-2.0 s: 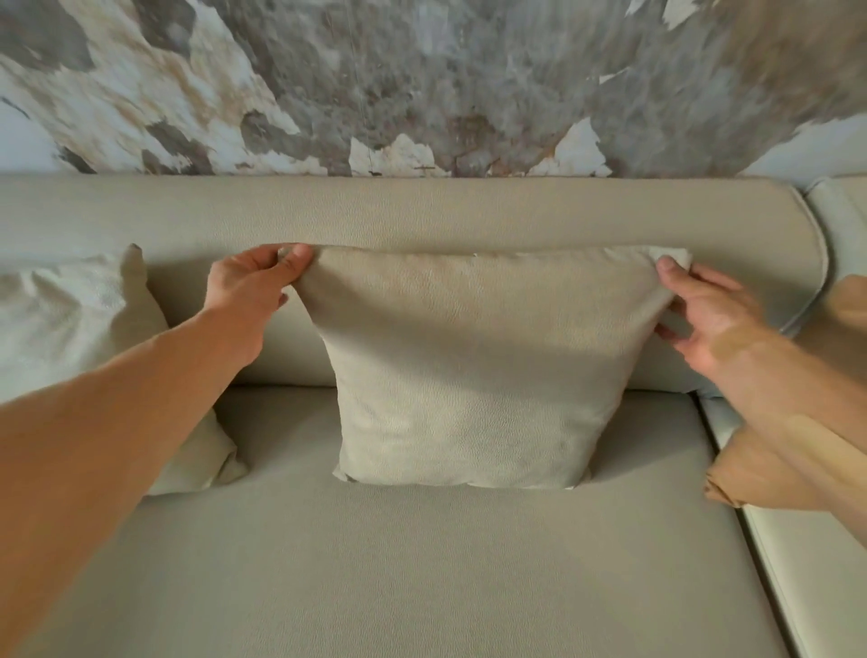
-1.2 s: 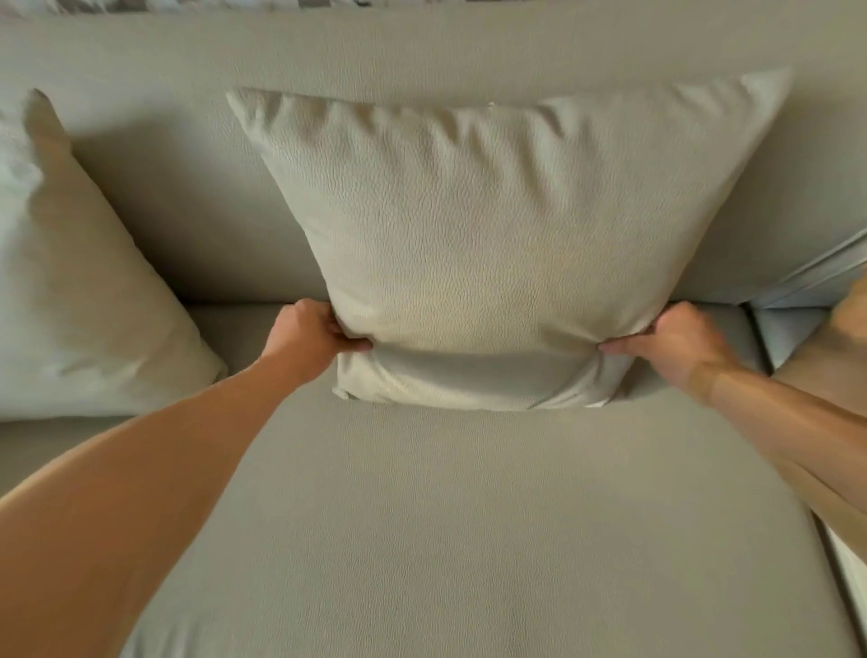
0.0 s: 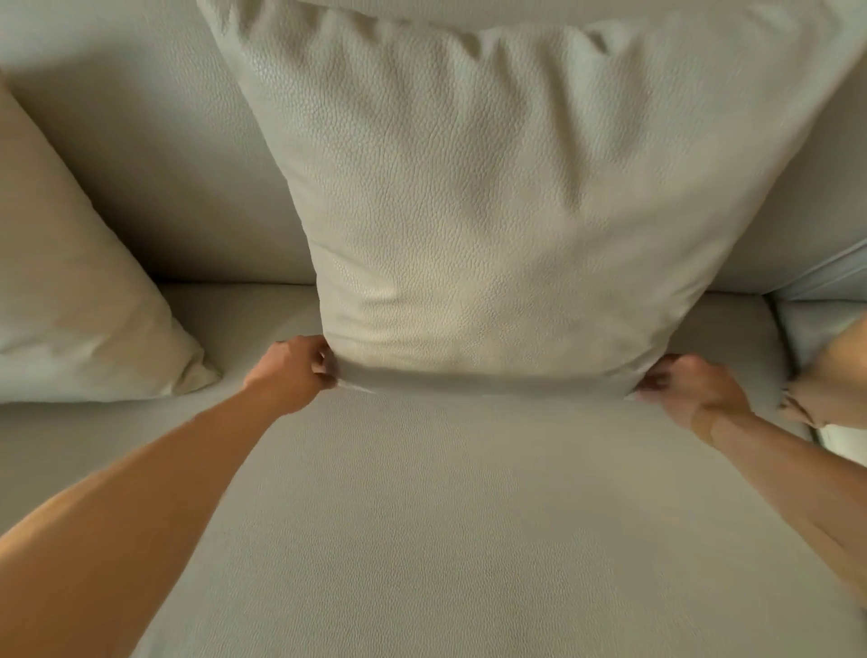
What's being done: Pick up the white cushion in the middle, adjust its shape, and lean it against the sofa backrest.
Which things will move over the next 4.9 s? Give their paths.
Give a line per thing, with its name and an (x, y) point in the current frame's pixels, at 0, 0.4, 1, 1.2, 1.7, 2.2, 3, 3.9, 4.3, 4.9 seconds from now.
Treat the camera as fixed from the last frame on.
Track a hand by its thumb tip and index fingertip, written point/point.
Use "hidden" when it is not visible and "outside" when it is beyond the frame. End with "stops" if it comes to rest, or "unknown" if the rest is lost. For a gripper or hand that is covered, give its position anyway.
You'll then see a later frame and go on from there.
white leather cushion: (508, 210) (503, 231) (605, 232) (612, 238) (612, 239) (611, 251) (611, 251) (611, 251) (611, 251) (617, 222)
left hand: (337, 381)/(332, 358) (379, 293)/(336, 180) (481, 279)/(414, 165) (489, 282)/(424, 168) (474, 278)/(394, 165) (453, 280)/outside unknown
right hand: (628, 392)/(632, 382) (669, 267)/(679, 199) (760, 276)/(827, 191) (767, 279)/(829, 193) (762, 276)/(835, 232) outside unknown

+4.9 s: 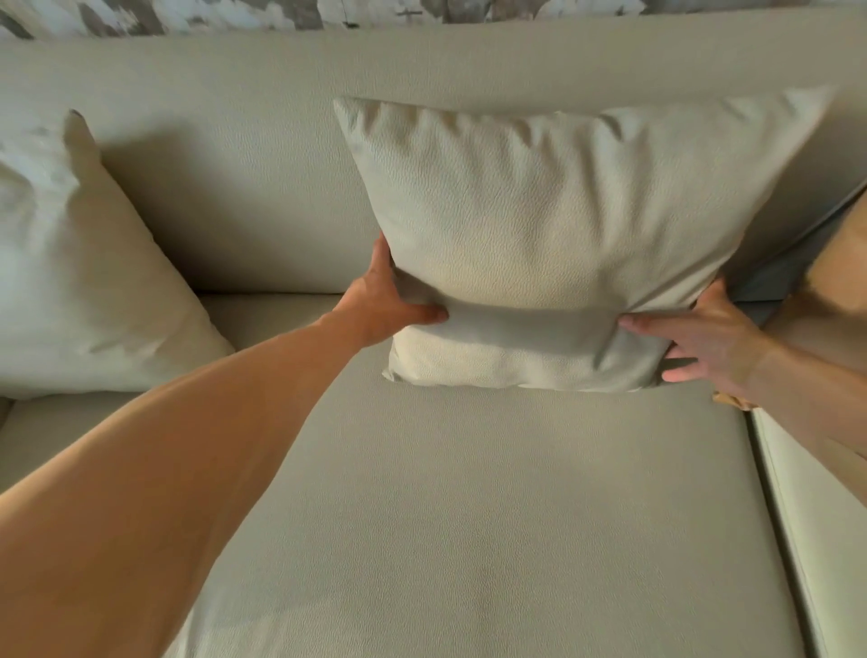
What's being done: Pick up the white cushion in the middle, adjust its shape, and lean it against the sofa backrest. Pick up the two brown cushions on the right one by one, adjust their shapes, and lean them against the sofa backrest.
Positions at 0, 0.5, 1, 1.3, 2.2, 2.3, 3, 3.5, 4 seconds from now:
white leather cushion: (549, 247) (520, 246) (518, 255) (498, 263) stops
left hand: (443, 312)/(391, 228) (417, 310)/(367, 232) (421, 315)/(367, 235) (417, 326)/(351, 232) unknown
right hand: (612, 324)/(664, 271) (583, 316)/(635, 262) (594, 316)/(649, 287) (615, 329)/(698, 239) unknown

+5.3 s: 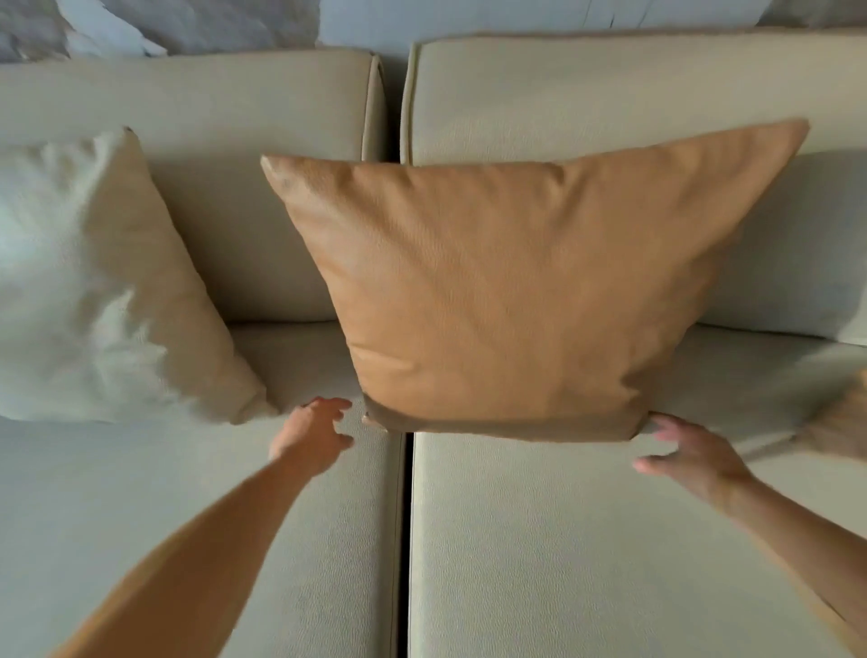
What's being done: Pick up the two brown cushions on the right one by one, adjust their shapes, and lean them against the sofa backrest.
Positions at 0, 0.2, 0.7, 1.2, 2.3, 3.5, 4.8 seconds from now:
brown leather cushion: (512, 292) (513, 274) (516, 289) (516, 308) (607, 303) (566, 305) (566, 305)
left hand: (351, 439)/(349, 404) (379, 428)/(371, 416) (376, 440)/(364, 406) (408, 364)/(376, 305) (501, 358)/(464, 292) unknown
right hand: (634, 469)/(642, 432) (623, 437)/(634, 440) (632, 447)/(640, 425) (627, 363)/(651, 299) (726, 364)/(763, 303) unknown

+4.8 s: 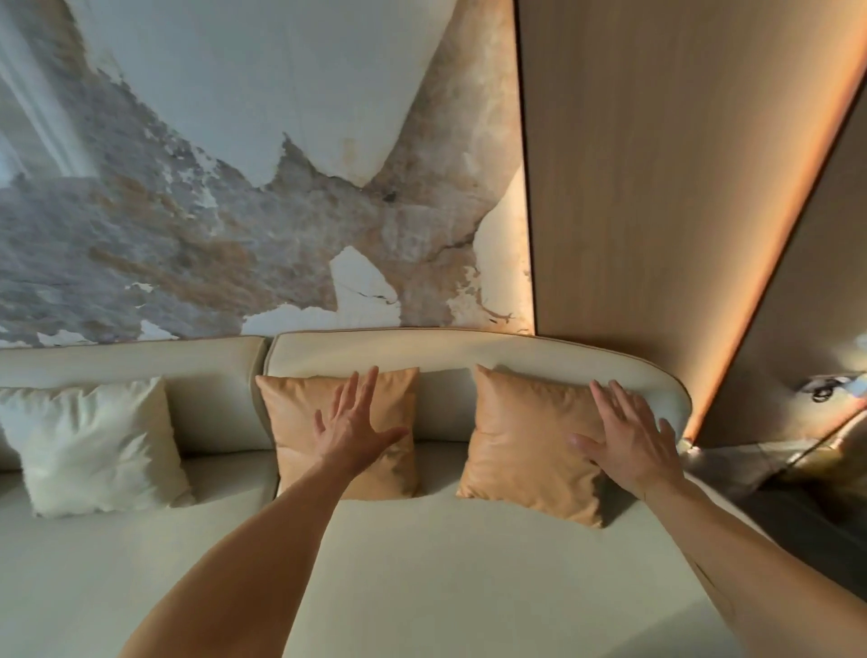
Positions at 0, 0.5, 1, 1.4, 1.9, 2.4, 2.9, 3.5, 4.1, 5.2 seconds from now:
brown leather cushion: (535, 444) (535, 444) (535, 444) (539, 448) (538, 443) (541, 440) (538, 434) (539, 438) (563, 431) (582, 443)
left hand: (406, 425)/(371, 363) (459, 420)/(432, 359) (476, 398)/(461, 362) (485, 372)/(477, 357) (479, 370)/(480, 368) (471, 441)/(475, 435) (461, 492)/(459, 487) (492, 451)/(484, 407) (521, 446)/(507, 398) (538, 455)/(519, 405)
right hand: (571, 431)/(595, 380) (619, 447)/(651, 404) (646, 418)/(666, 393) (608, 399)/(624, 385) (626, 395)/(632, 395) (606, 504)/(610, 490) (601, 520)/(603, 526) (577, 464)/(604, 442) (606, 457)/(631, 434) (621, 463)/(661, 438)

